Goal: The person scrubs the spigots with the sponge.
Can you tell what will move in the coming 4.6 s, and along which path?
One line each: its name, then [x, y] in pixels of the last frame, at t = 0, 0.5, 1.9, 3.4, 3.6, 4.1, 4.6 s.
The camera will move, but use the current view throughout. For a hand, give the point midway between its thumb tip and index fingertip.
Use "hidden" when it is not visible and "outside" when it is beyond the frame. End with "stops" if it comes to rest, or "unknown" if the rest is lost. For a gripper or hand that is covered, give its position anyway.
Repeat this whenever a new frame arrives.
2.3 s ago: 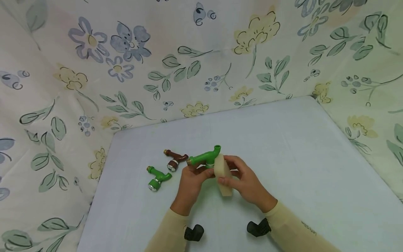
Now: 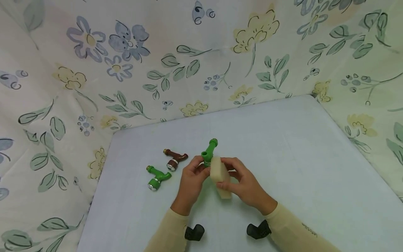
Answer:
green plastic spigot: [208, 153] [213, 157] [205, 168] [206, 168] [207, 168] [203, 166] [203, 166]
beige sponge: [220, 177] [225, 174] [226, 169] [227, 169] [228, 169] [225, 172] [224, 172]
right hand: [218, 173] [222, 167] [225, 164] [226, 163] [227, 162] [224, 167] [223, 166]

